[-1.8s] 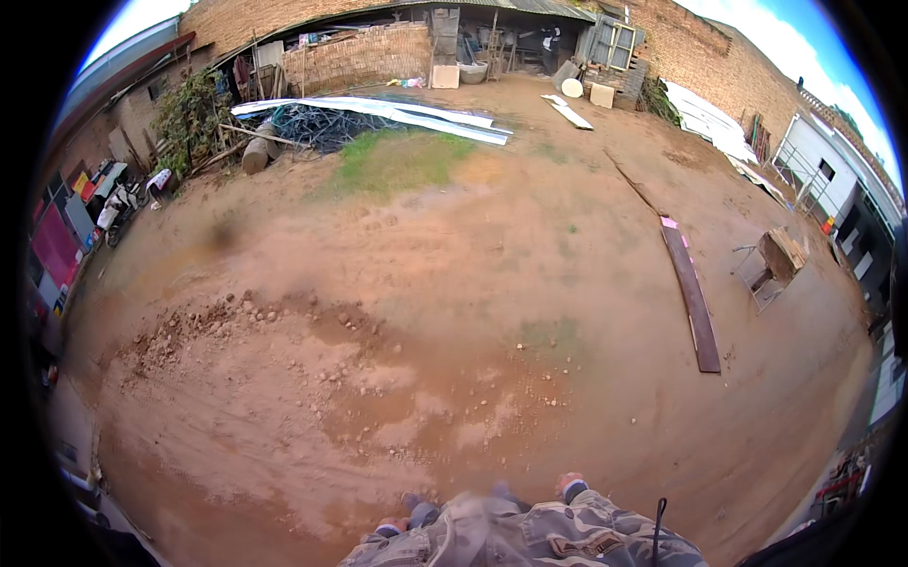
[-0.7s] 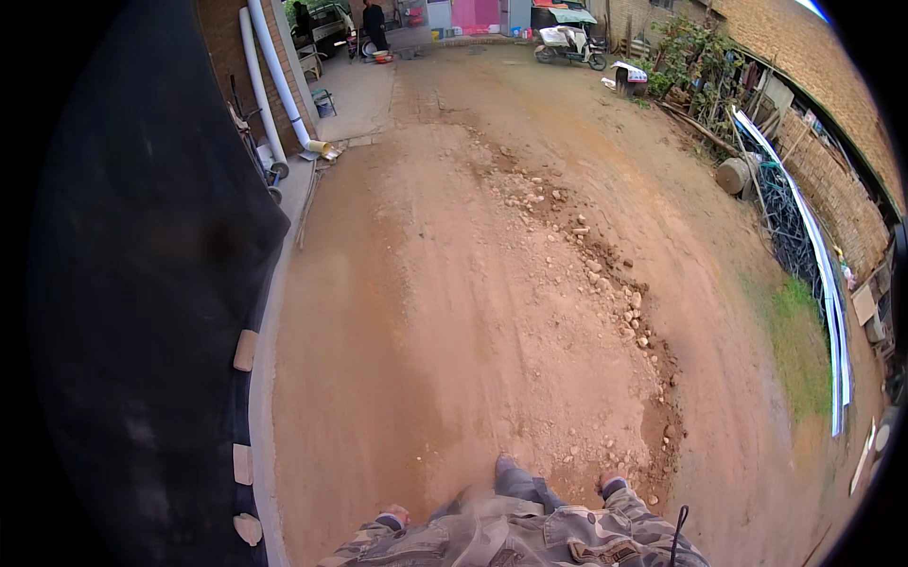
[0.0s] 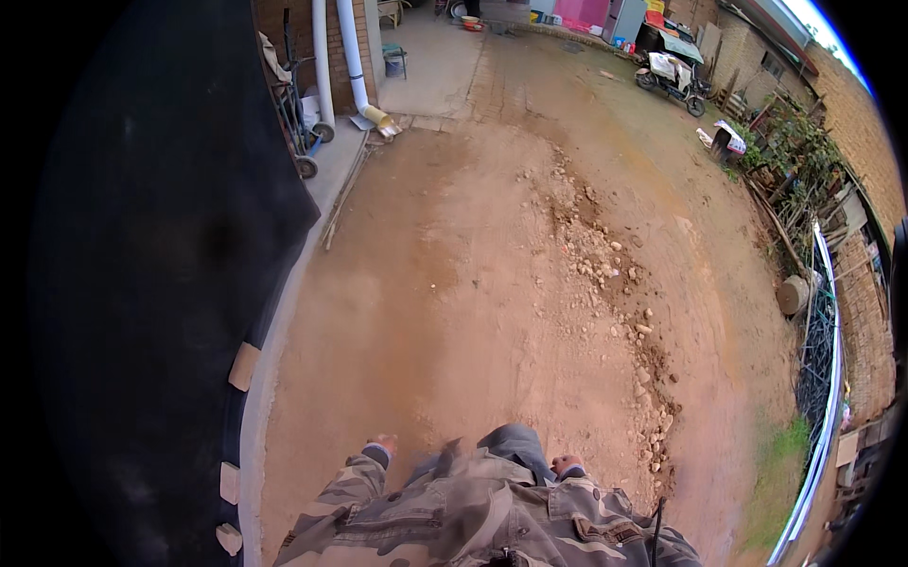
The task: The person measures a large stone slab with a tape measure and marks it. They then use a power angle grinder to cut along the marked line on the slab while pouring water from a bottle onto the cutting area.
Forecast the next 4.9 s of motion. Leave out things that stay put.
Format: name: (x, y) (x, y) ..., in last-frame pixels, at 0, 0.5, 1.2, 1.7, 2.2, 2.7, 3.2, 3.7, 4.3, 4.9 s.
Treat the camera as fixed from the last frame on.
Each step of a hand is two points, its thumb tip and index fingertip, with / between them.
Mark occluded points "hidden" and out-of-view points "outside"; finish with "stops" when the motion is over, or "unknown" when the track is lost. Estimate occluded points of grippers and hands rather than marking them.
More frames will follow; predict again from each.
left hand: (381, 443)/(382, 446) (409, 317)/(400, 324) (412, 171)/(409, 176) (421, 121)/(417, 126) (433, 91)/(429, 94) (430, 62)/(427, 67) (428, 47)/(426, 52) (424, 38)/(422, 42) (424, 23)/(421, 28) (410, 21)/(410, 23)
right hand: (535, 467)/(538, 467) (540, 320)/(540, 323) (516, 210)/(518, 215) (497, 122)/(496, 125) (496, 96)/(496, 98) (488, 75)/(490, 78) (472, 40)/(472, 43) (474, 39)/(476, 41) (453, 24)/(454, 26) (446, 18)/(447, 19)

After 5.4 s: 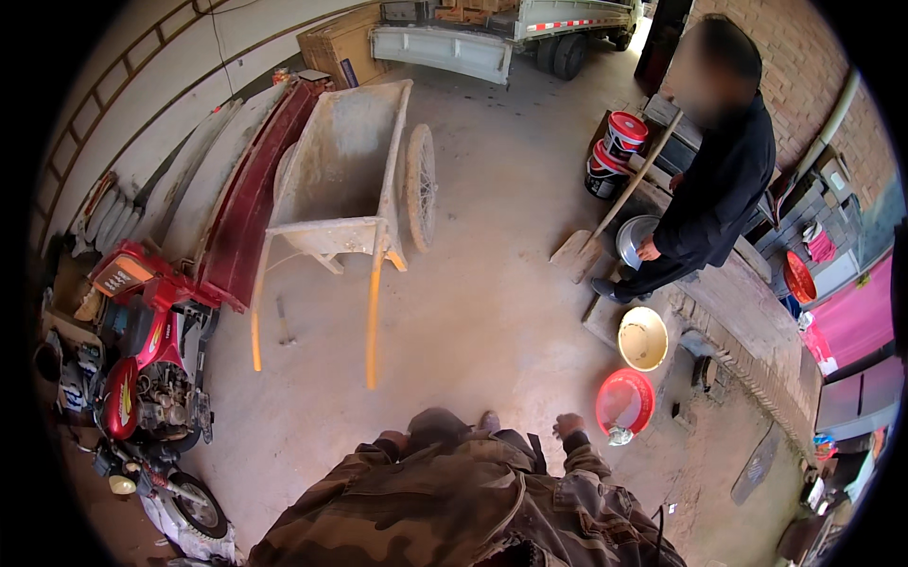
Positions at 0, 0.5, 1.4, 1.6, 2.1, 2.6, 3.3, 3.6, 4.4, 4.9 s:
left hand: (407, 441)/(405, 442) (434, 336)/(429, 344) (458, 164)/(453, 174) (462, 145)/(459, 153) (448, 92)/(448, 95) (419, 99)/(419, 104) (388, 108)/(388, 112) (375, 104)/(376, 107) (350, 100)/(351, 105) (321, 108)/(323, 113)
right hand: (552, 425)/(555, 424) (559, 333)/(563, 334) (539, 124)/(540, 126) (512, 107)/(512, 109) (484, 91)/(486, 95) (439, 75)/(442, 78) (414, 82)/(415, 82) (397, 87)/(397, 88) (344, 88)/(344, 86) (305, 98)/(306, 98)

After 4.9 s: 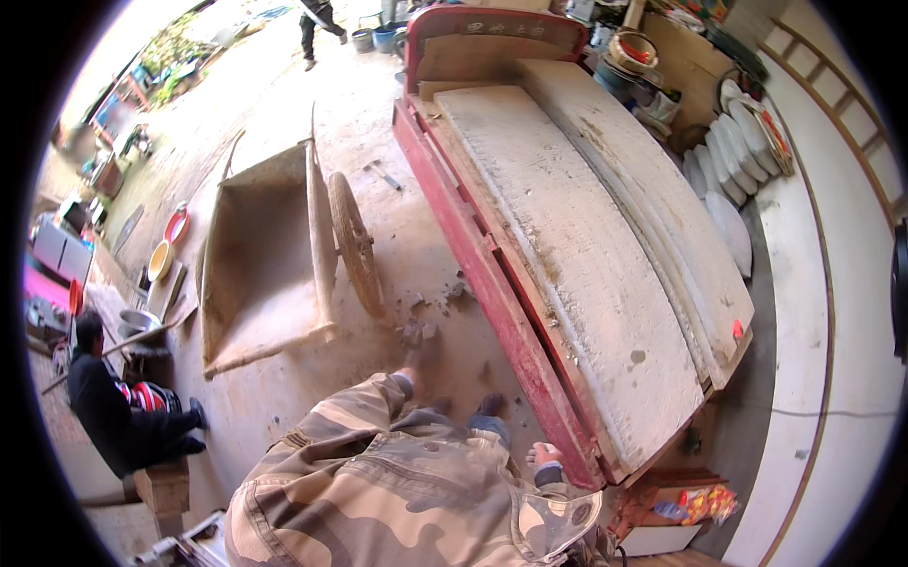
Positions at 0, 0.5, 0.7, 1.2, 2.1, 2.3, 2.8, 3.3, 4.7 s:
long metal straightedge: (314, 16) (314, 16) (314, 16) (314, 16) (314, 16) (314, 16) (401, 32) (410, 54) (501, 90)
left hand: (420, 390)/(418, 388) (431, 382)/(426, 381) (434, 379)/(430, 379) (420, 327)/(418, 327) (358, 171)/(356, 173) (346, 115)/(347, 127) (353, 115)/(359, 118) (400, 136)/(400, 140) (507, 130)/(503, 127)
right hand: (536, 443)/(533, 445) (569, 382)/(566, 385) (569, 383)/(567, 384) (541, 349)/(538, 352) (518, 170)/(527, 170) (485, 123)/(495, 121) (473, 135)/(487, 135) (475, 169)/(489, 142) (497, 160)/(521, 159)

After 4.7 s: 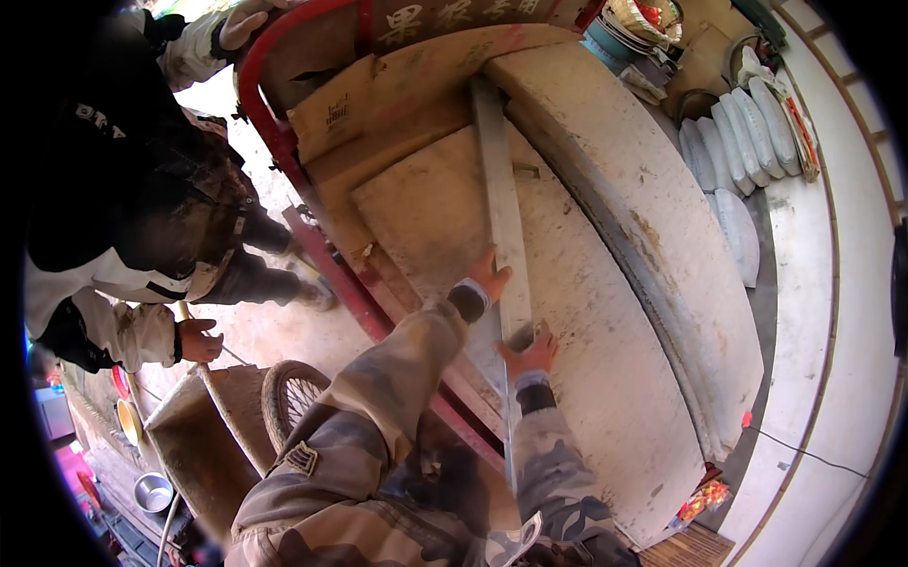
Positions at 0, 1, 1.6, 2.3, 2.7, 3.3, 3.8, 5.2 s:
long metal straightedge: (506, 241) (534, 294) (514, 358) stops
left hand: (509, 268)/(494, 245) (472, 412)/(467, 402) (491, 495)/(483, 489) (498, 563)/(487, 555) (442, 552)/(434, 547) (564, 553)/(555, 548) (576, 566)/(569, 562) (656, 533)/(650, 532)
right hand: (502, 347)/(540, 331) (508, 413)/(543, 393) (593, 504)/(599, 500) outside outside outside outside (739, 425)/(746, 416)

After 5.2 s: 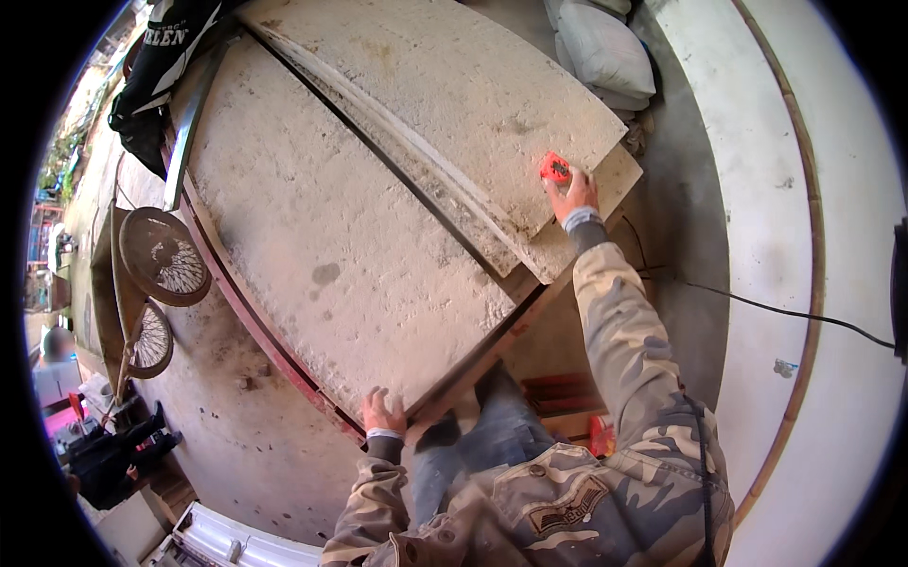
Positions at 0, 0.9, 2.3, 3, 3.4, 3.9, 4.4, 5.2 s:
red tape measure: (555, 170) (614, 180) stops
long pale stone slab: (454, 92) (468, 104) (461, 82) (455, 82) (463, 80) (480, 90) (435, 81) (446, 79)
left hand: (397, 401)/(384, 392) (483, 329)/(459, 319) (362, 286)/(333, 280) stops
right hand: (548, 185)/(569, 172) (610, 140)/(624, 135) (611, 99)/(623, 109) (611, 100)/(623, 109) (609, 97)/(624, 106) (614, 102)/(629, 112) (601, 122)/(616, 131) (609, 107)/(621, 116)

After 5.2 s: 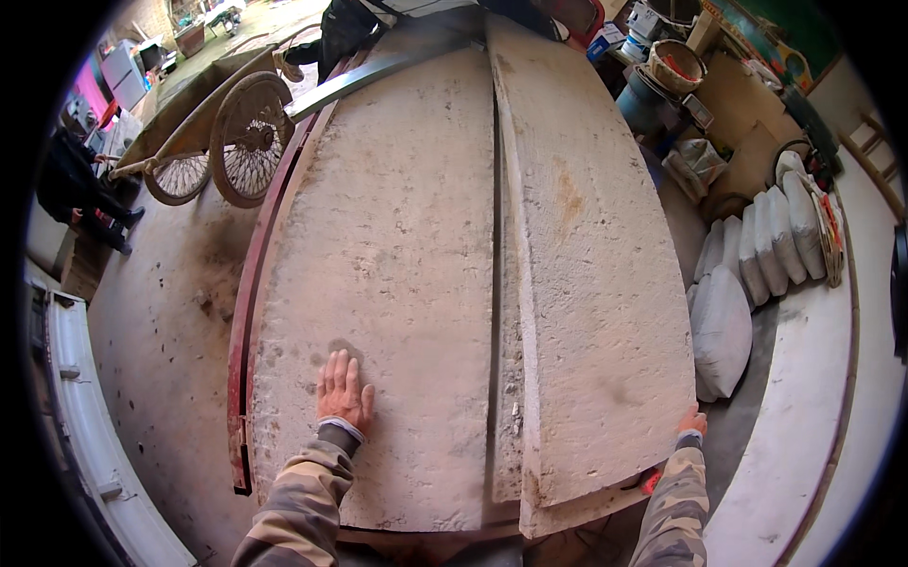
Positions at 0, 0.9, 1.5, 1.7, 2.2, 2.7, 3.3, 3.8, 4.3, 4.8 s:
long pale stone slab: (599, 269) (611, 259) (547, 253) (550, 255) (552, 262) (555, 273) (559, 243) (580, 245) (580, 232) (459, 256)
left hand: (367, 388)/(352, 360) (370, 388)/(350, 358) (336, 387)/(325, 357) (377, 413)/(364, 378) (467, 461)/(451, 426) (505, 475)/(485, 445) (415, 450)/(394, 424) (271, 430)/(243, 410) (262, 431)/(240, 408) (311, 461)/(279, 428)
right hand: (695, 404)/(695, 415) (696, 404)/(698, 415) (647, 432)/(646, 447) (642, 438)/(647, 450) (639, 427)/(647, 438) (657, 411)/(665, 420) (679, 387)/(686, 399) (686, 386)/(693, 403) (662, 415)/(671, 430) (567, 453)/(585, 471)

